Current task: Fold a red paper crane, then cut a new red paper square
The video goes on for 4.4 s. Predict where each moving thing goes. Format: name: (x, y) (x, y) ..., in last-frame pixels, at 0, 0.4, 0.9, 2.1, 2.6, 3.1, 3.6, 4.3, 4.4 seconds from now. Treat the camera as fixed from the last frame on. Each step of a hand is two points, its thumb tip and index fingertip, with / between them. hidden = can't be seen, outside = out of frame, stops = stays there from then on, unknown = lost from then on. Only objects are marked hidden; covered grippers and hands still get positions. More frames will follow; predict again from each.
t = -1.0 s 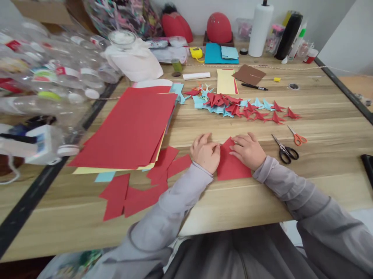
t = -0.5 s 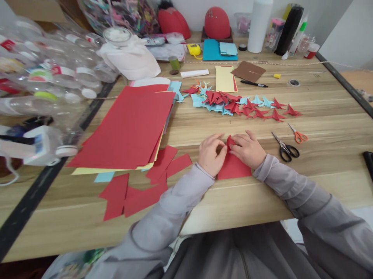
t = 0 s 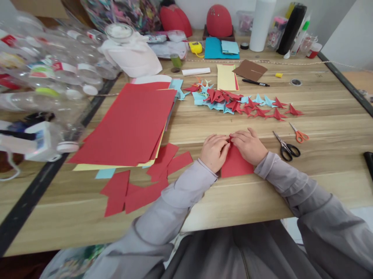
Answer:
left hand: (228, 144)/(230, 147) (231, 145)/(234, 142) (234, 150)/(235, 145) stops
right hand: (235, 143)/(229, 141) (236, 143)/(229, 136) (236, 142)/(232, 130) stops

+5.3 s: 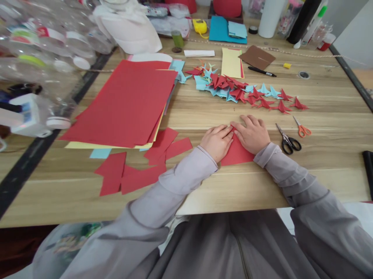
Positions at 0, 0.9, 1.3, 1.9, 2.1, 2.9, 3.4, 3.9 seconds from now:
folded red origami paper: (236, 152) (235, 151) (234, 149) (231, 148) (232, 150) (241, 165) (243, 168) (238, 167)
left hand: (233, 139)/(236, 135) (233, 138)/(233, 135) (226, 157)/(227, 153) (217, 157)/(220, 157) (228, 141)/(224, 138) (248, 147)/(236, 156) (252, 149)/(232, 156) (251, 150)/(237, 157)
right hand: (235, 131)/(231, 123) (236, 131)/(231, 124) (235, 131)/(231, 123) (233, 131)/(229, 124) (234, 131)/(230, 124) (235, 134)/(246, 144) (236, 130)/(249, 144) (241, 123)/(248, 143)

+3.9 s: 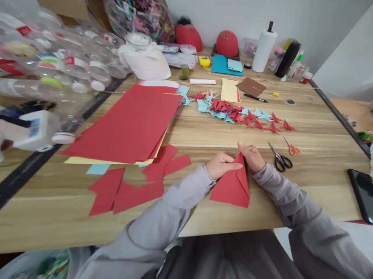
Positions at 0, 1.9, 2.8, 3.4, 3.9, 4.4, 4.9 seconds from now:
folded red origami paper: (234, 184) (234, 192) (232, 189) (248, 169) (223, 131) (218, 129) (215, 132)
left hand: (246, 167)/(234, 174) (243, 167)/(241, 167) (236, 161)/(228, 168) (230, 163)/(227, 168) (232, 153)/(234, 148) (235, 146)/(233, 155) (234, 146)/(233, 145)
right hand: (237, 142)/(243, 160) (230, 157)/(243, 166) (236, 149)/(250, 161) (255, 133)/(261, 147) (250, 134)/(246, 147) (233, 151)/(233, 161) (232, 150)/(234, 153)

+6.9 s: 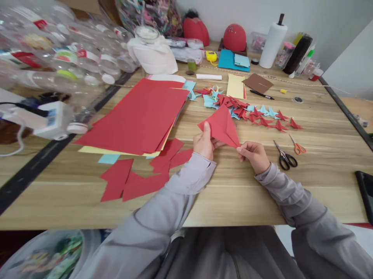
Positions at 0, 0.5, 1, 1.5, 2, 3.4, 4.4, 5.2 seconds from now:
folded red origami paper: (222, 126) (221, 125) (224, 125) (228, 127) (228, 125) (220, 128) (237, 145) (238, 132)
left hand: (207, 119)/(216, 127) (240, 143)/(231, 152) (238, 140)/(232, 148) (223, 130)/(216, 136) (215, 123)/(216, 129) (229, 132)/(225, 129) (245, 156)/(243, 150) (237, 143)/(229, 141)
right hand: (236, 148)/(241, 154) (236, 148)/(238, 152) (236, 149)/(241, 152) (237, 148)/(244, 153) (237, 148)/(242, 153) (233, 151)/(240, 161) (246, 138)/(245, 145) (244, 139)/(248, 144)

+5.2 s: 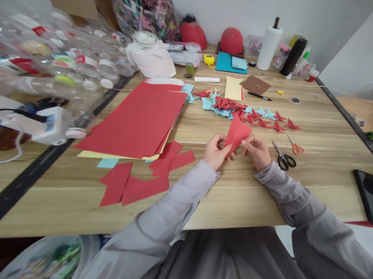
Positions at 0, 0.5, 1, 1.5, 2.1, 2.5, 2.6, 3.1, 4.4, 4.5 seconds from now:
folded red origami paper: (237, 133) (242, 135) (241, 133) (234, 139) (234, 139) (235, 141) stops
left hand: (236, 145)/(228, 143) (239, 150)/(236, 147) (234, 147)/(237, 139) (233, 146)/(235, 144) (229, 148)/(230, 148) (230, 146)/(229, 147) (230, 147)/(229, 149) (229, 151)/(229, 151) stops
right hand: (242, 141)/(247, 146) (244, 141)/(243, 142) (246, 139)/(250, 132) (245, 147)/(240, 145) (241, 147)/(239, 148) (241, 145)/(241, 150) stops

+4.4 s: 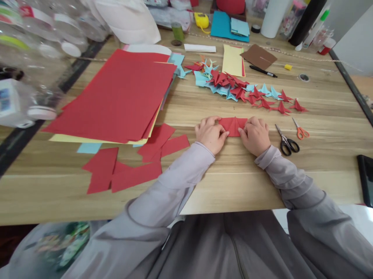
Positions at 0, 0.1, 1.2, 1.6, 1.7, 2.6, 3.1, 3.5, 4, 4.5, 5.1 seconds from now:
left hand: (228, 133)/(224, 136) (228, 133)/(224, 136) (227, 133)/(225, 135) (227, 134)/(226, 133) (227, 134)/(227, 129) (230, 135)/(236, 127) stops
right hand: (239, 129)/(242, 134) (239, 129)/(242, 134) (238, 129)/(243, 132) (238, 130)/(244, 130) (238, 130)/(244, 130) (233, 142)/(231, 137) (245, 140)/(241, 139) (253, 132)/(249, 130) (245, 129)/(246, 126) (243, 137)/(246, 130) (242, 136)/(255, 134)

